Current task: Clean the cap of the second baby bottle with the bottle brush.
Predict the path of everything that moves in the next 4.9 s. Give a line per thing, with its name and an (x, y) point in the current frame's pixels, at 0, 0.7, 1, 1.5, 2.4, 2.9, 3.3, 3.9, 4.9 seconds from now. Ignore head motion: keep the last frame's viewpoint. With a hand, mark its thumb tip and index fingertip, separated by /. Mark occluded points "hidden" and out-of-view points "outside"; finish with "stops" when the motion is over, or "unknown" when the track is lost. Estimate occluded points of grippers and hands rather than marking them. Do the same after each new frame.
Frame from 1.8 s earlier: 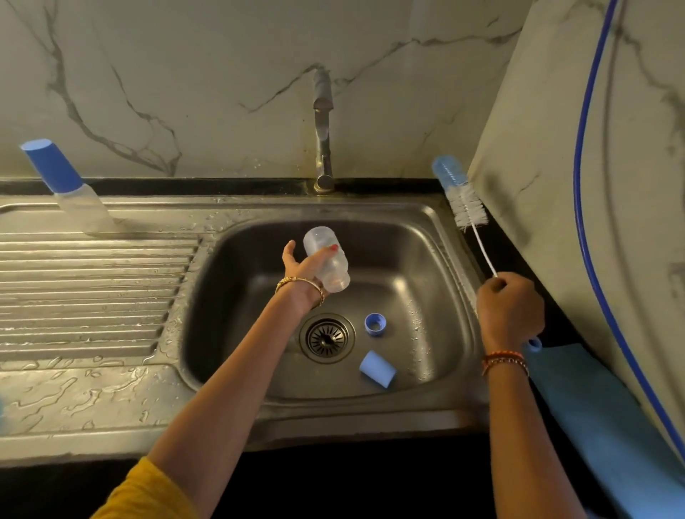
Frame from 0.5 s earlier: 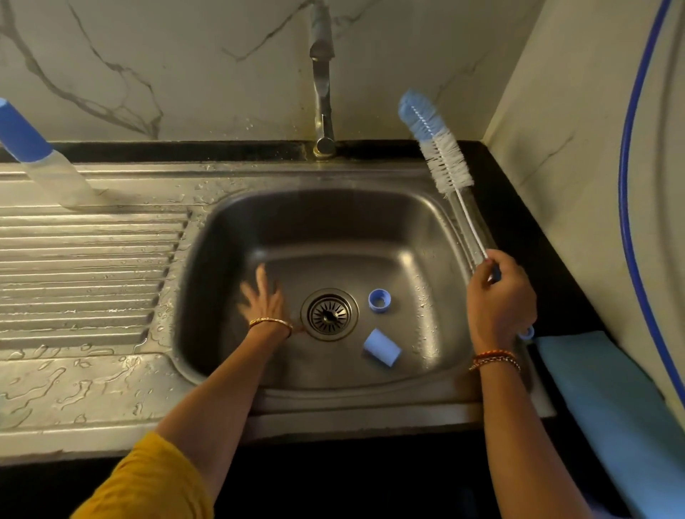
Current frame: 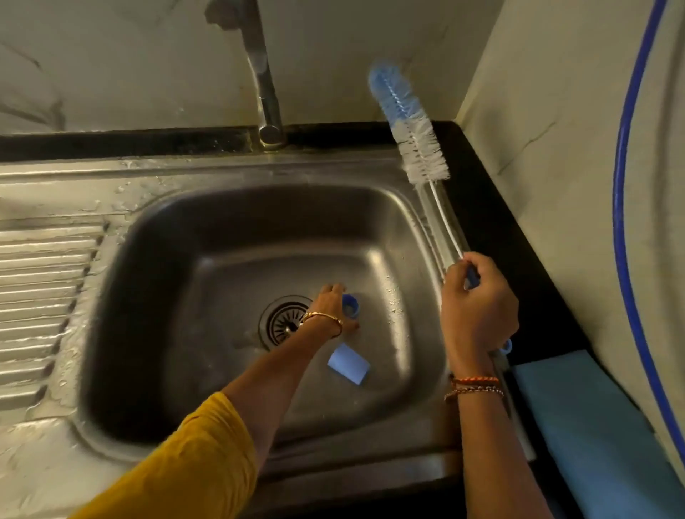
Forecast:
blue and white bottle brush: (427, 169) (365, 203) (305, 229) (262, 246) (245, 241) (234, 231) (234, 228) (239, 253) (275, 254)
blue screw ring cap: (349, 306) (255, 225) (180, 213) (123, 189) (120, 190) (120, 190) (92, 178) (94, 177) (125, 180)
left hand: (357, 322)/(344, 289) (273, 240)/(256, 213) (156, 193)/(164, 198) (104, 169)/(125, 175) (103, 175)/(111, 167) (95, 172)/(115, 171) (70, 158)/(82, 149) (70, 157)/(68, 167) (112, 158)/(117, 154)
right hand: (465, 260)/(461, 256) (435, 290)/(428, 295) (403, 297)/(398, 302) (376, 290)/(377, 298) (351, 274)/(341, 293) (356, 240)/(350, 244) (327, 265)/(330, 289) (324, 283)/(326, 305) (347, 281)/(348, 308)

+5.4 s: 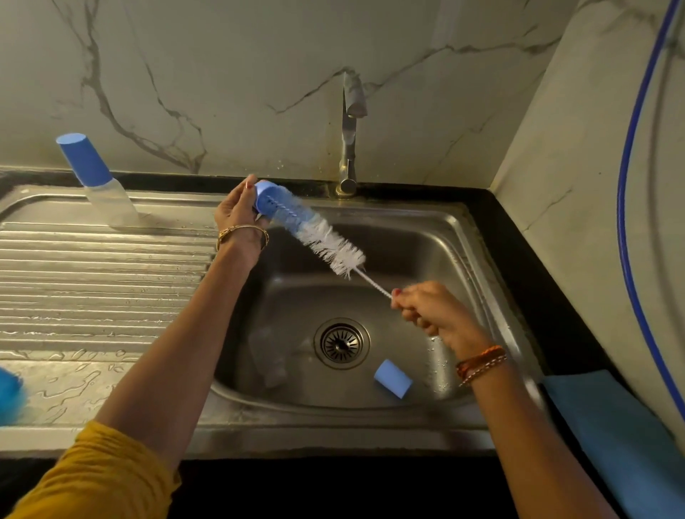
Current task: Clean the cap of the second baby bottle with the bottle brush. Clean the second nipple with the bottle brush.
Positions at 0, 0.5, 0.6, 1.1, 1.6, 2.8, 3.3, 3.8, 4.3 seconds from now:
blue and white bottle brush: (348, 262) (349, 275) (358, 290) (367, 300) (371, 297) (377, 265) (387, 259) (374, 262) (360, 273)
blue screw ring cap: (267, 198) (273, 219) (263, 228) (302, 330) stops
clear bottle nipple: hidden hidden hidden hidden hidden (316, 268) (287, 202) (281, 187) (288, 186)
left hand: (258, 185)/(261, 180) (266, 208)/(263, 206) (252, 217)/(248, 219) (307, 312)/(302, 322) (310, 307)/(300, 304) (316, 278)/(307, 268) (279, 216)/(286, 195) (288, 190)/(280, 189) (288, 184)/(297, 177)
right hand: (391, 290)/(390, 307) (394, 293)/(399, 316) (401, 304)/(408, 324) (408, 312)/(420, 331) (408, 309)/(417, 329) (421, 290)/(419, 306) (439, 287)/(435, 291) (429, 287)/(424, 290) (403, 303)/(396, 313)

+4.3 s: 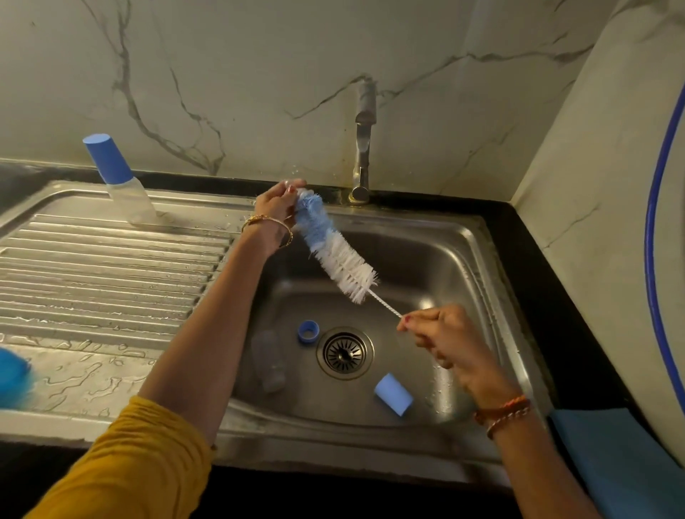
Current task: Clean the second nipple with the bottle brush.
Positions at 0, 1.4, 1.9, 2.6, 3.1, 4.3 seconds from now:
blue and white bottle brush: (361, 284) (343, 244) (359, 247) (340, 269) (345, 247) (319, 269)
clear bottle nipple: (291, 192) (248, 217) (255, 212) (250, 195) (247, 193) (222, 188)
left hand: (296, 190)/(305, 183) (254, 232)/(257, 231) (256, 210)/(257, 214) (224, 207)/(234, 213) (246, 178)/(256, 184) (227, 180)/(234, 177)
right hand: (403, 318)/(395, 328) (428, 300)/(456, 284) (482, 280)/(487, 271) (431, 329)/(429, 346) (441, 292)/(434, 299) (377, 329)/(385, 351)

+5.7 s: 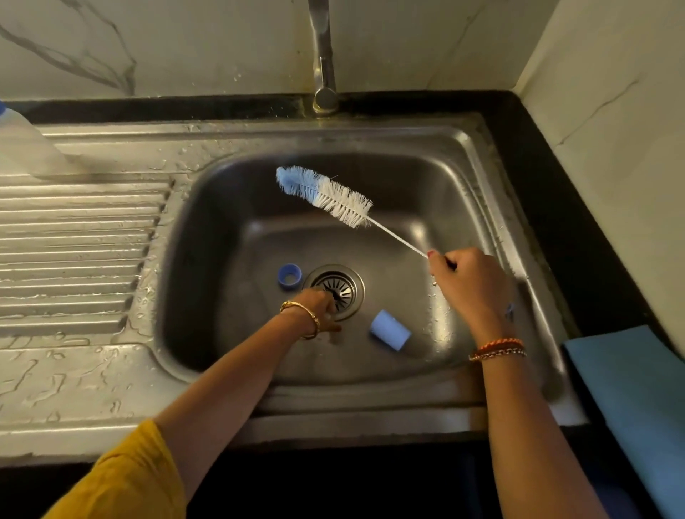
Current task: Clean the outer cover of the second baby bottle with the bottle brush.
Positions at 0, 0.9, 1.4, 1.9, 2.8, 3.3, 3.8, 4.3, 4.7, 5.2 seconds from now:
blue and white bottle brush: (358, 212) (360, 194) (310, 213) (298, 224) (276, 217) (280, 223) (270, 198) (276, 206) (273, 221) (289, 196)
blue bottle outer cover: (390, 330) (331, 256) (149, 154) (172, 149) (162, 150) (178, 145) (162, 132) (163, 133) (182, 151) (185, 157)
left hand: (338, 322)/(330, 307) (342, 256)/(325, 235) (128, 133)/(150, 148) (185, 138)/(169, 133) (174, 141)/(158, 129) (195, 136)/(172, 127) (180, 119)/(163, 114) (188, 122)/(174, 119) (208, 142)/(183, 135) (205, 144)/(184, 143)
right hand: (436, 246)/(449, 283) (432, 244)/(448, 275) (412, 250)/(429, 281) (382, 269)/(390, 298) (371, 262)/(376, 281) (378, 258)/(375, 281) (389, 234)/(386, 235) (358, 265)/(361, 281) (376, 256)/(375, 288) (396, 223)/(404, 243)

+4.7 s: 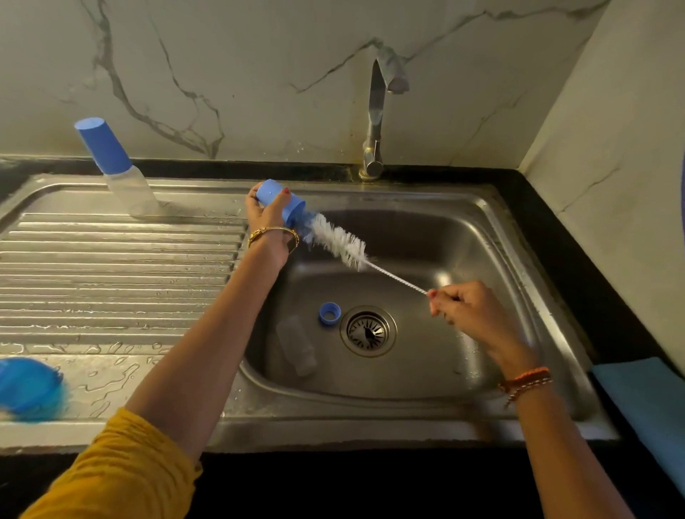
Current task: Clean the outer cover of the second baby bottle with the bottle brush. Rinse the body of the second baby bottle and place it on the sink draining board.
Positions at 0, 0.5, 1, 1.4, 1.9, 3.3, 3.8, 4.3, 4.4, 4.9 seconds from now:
blue and white bottle brush: (354, 255) (367, 238) (370, 256) (372, 255) (410, 242) (544, 218) (550, 222) stops
blue bottle outer cover: (279, 201) (279, 206) (284, 196) (287, 203) (279, 195) (419, 361) (419, 365) (371, 338) stops
left hand: (292, 196)/(268, 190) (288, 197)/(267, 196) (294, 190)/(278, 187) (292, 192)/(278, 195) (275, 176)/(274, 192) (436, 351)/(415, 338) (435, 356)/(412, 344) (352, 282)/(344, 282) (335, 283)/(326, 282) (321, 345)/(296, 302)
right hand: (427, 289)/(427, 315) (446, 262)/(451, 279) (431, 296)/(447, 323) (440, 283)/(439, 300) (469, 282)/(488, 313) (582, 282)/(590, 267) (562, 270)/(572, 249) (453, 237)/(459, 216) (426, 225)/(425, 214) (381, 170)/(365, 191)

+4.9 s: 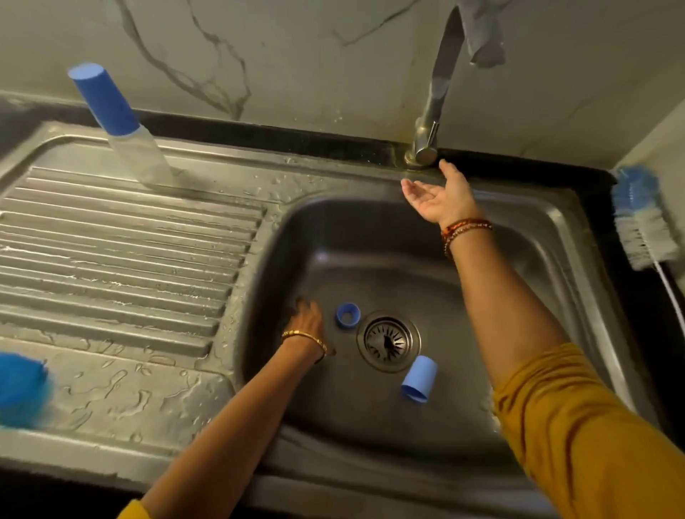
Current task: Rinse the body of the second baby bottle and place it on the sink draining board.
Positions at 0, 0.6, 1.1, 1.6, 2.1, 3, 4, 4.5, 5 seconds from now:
clear baby bottle body: (308, 362) (306, 366) (318, 356) (331, 346) (371, 240) (415, 228) (453, 218) (427, 209) (416, 209)
left hand: (333, 353)/(312, 299) (319, 354)/(314, 315) (333, 341)/(319, 307) (343, 332)/(323, 309) (351, 226)/(359, 244) (390, 231)/(406, 253) (470, 206)/(439, 180) (430, 221)/(441, 239) (418, 206)/(392, 206)
right hand: (434, 159)/(409, 181) (428, 137)/(414, 149) (425, 137)/(411, 150) (427, 137)/(414, 150) (437, 217)/(431, 223) (408, 214)/(428, 190) (457, 209)/(441, 206) (405, 186)/(404, 180) (403, 186)/(420, 175)

